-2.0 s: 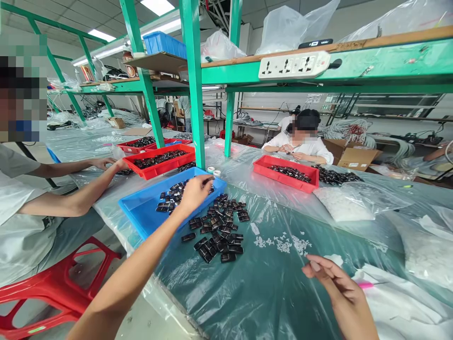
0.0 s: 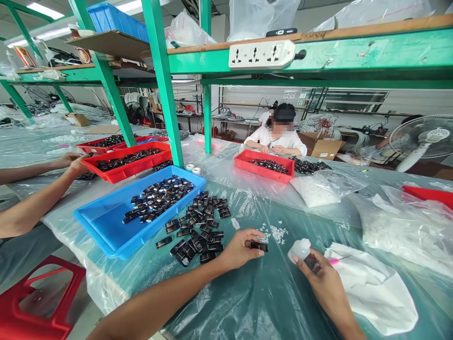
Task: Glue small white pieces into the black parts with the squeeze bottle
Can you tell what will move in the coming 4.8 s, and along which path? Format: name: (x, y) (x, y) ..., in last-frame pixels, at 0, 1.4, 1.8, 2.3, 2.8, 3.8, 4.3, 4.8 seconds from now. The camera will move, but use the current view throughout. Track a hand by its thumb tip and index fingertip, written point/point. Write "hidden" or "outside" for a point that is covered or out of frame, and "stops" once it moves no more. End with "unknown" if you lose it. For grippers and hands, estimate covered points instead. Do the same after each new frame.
black plastic part: (258, 246) (255, 255) stops
translucent squeeze bottle: (299, 250) (288, 262) (289, 266) (289, 268) (288, 269) stops
left hand: (268, 255)/(265, 241) (266, 266)/(270, 258) (266, 265)/(270, 258) (268, 267)/(270, 260) (266, 269)/(268, 260) (264, 266)/(263, 262) (265, 263)/(266, 258) (267, 266)/(265, 260)
right hand: (296, 258)/(301, 249) (296, 258)/(284, 257) (288, 263)/(286, 261) (287, 266)/(289, 264) (286, 267)/(288, 265) (283, 270)/(284, 262) stops

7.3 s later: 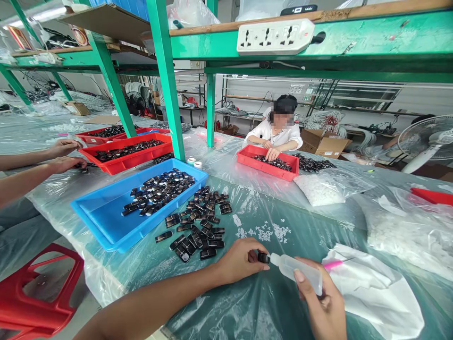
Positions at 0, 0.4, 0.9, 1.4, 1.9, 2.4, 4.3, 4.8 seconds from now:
black plastic part: (260, 256) (260, 251) (250, 232) (252, 227) (251, 229) (253, 230) (256, 238) (255, 245)
translucent squeeze bottle: (298, 271) (315, 255) (440, 294) hidden hidden (397, 339) (437, 332) (339, 233)
left hand: (273, 270)/(271, 258) (270, 260)/(270, 252) (262, 242)/(259, 231) (261, 239)/(258, 228) (260, 241)/(257, 226) (262, 243)/(258, 231) (262, 246)/(259, 237) unknown
right hand: (296, 269)/(296, 264) (314, 260)/(311, 243) outside/(429, 271) unknown

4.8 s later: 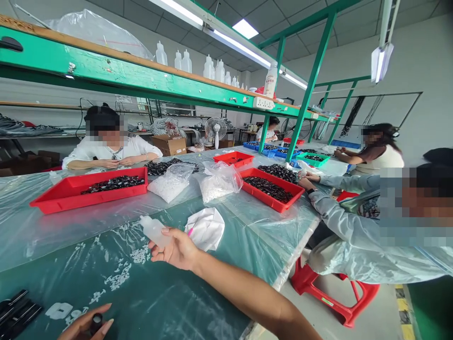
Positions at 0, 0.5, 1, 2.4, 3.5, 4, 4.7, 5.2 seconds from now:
black plastic part: (86, 331) outside outside outside outside outside outside outside
translucent squeeze bottle: (156, 232) (160, 253) (152, 272) (146, 284) (142, 300) (143, 299) (150, 280) (143, 297)
right hand: (166, 231)/(153, 236) (167, 245)/(155, 256) (160, 260)/(150, 269) (154, 270)/(151, 282) (138, 301)/(141, 294) (141, 295)/(142, 293) (151, 280)/(146, 274) (142, 296)/(139, 293)

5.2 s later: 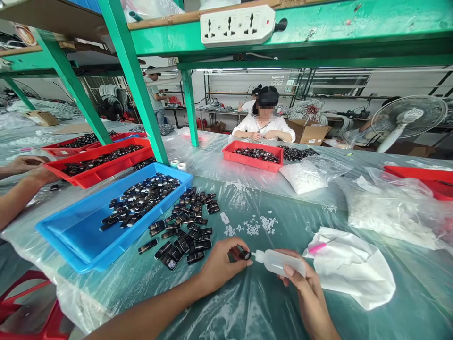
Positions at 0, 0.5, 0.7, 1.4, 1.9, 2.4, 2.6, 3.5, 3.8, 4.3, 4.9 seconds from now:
translucent squeeze bottle: (282, 263) (275, 269) (277, 268) (289, 243) (291, 243) (291, 245) (288, 250) (280, 264) (279, 270) (289, 253) (280, 243)
right hand: (285, 264)/(276, 255) (276, 272)/(270, 260) (278, 267)/(271, 259) (290, 250)/(288, 236) (302, 247)/(295, 241) (307, 244)/(289, 242) (300, 250)/(286, 245) (277, 264)/(280, 257) (271, 272)/(278, 262) (289, 257)/(287, 242) (279, 252)/(280, 236)

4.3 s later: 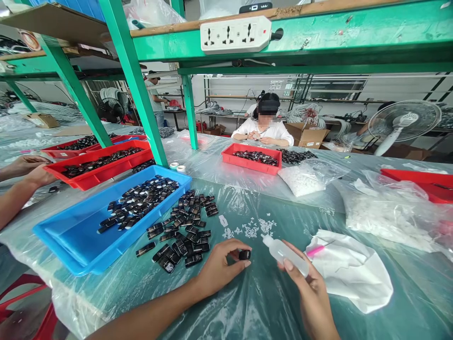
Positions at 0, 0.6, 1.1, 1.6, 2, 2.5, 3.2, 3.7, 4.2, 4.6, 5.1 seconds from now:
black plastic part: (243, 255) (243, 255) (243, 253) (245, 250) (245, 249) (246, 249) (241, 255) (245, 265) stops
translucent squeeze bottle: (287, 256) (278, 245) stops
pink tweezers: (316, 250) (316, 250) (314, 249) (314, 249) (310, 246) (320, 241) (335, 306) (294, 288) (290, 288) (289, 284) (290, 292)
left hand: (251, 261)/(253, 252) (255, 263)/(251, 258) (255, 262)/(247, 256) (252, 257)/(248, 249) (251, 255)/(250, 251) (252, 255)/(250, 251) (253, 266)/(253, 259) (255, 274)/(257, 266) (254, 274)/(259, 268) stops
right hand: (287, 259)/(285, 245) (277, 255)/(278, 238) (313, 249)/(305, 233) (316, 247)/(319, 239) (317, 248)/(320, 241) (327, 242)/(329, 238) (300, 287)/(297, 280) (272, 282)/(265, 275) (270, 283)/(261, 274) (270, 282)/(261, 271) (269, 285)/(262, 278)

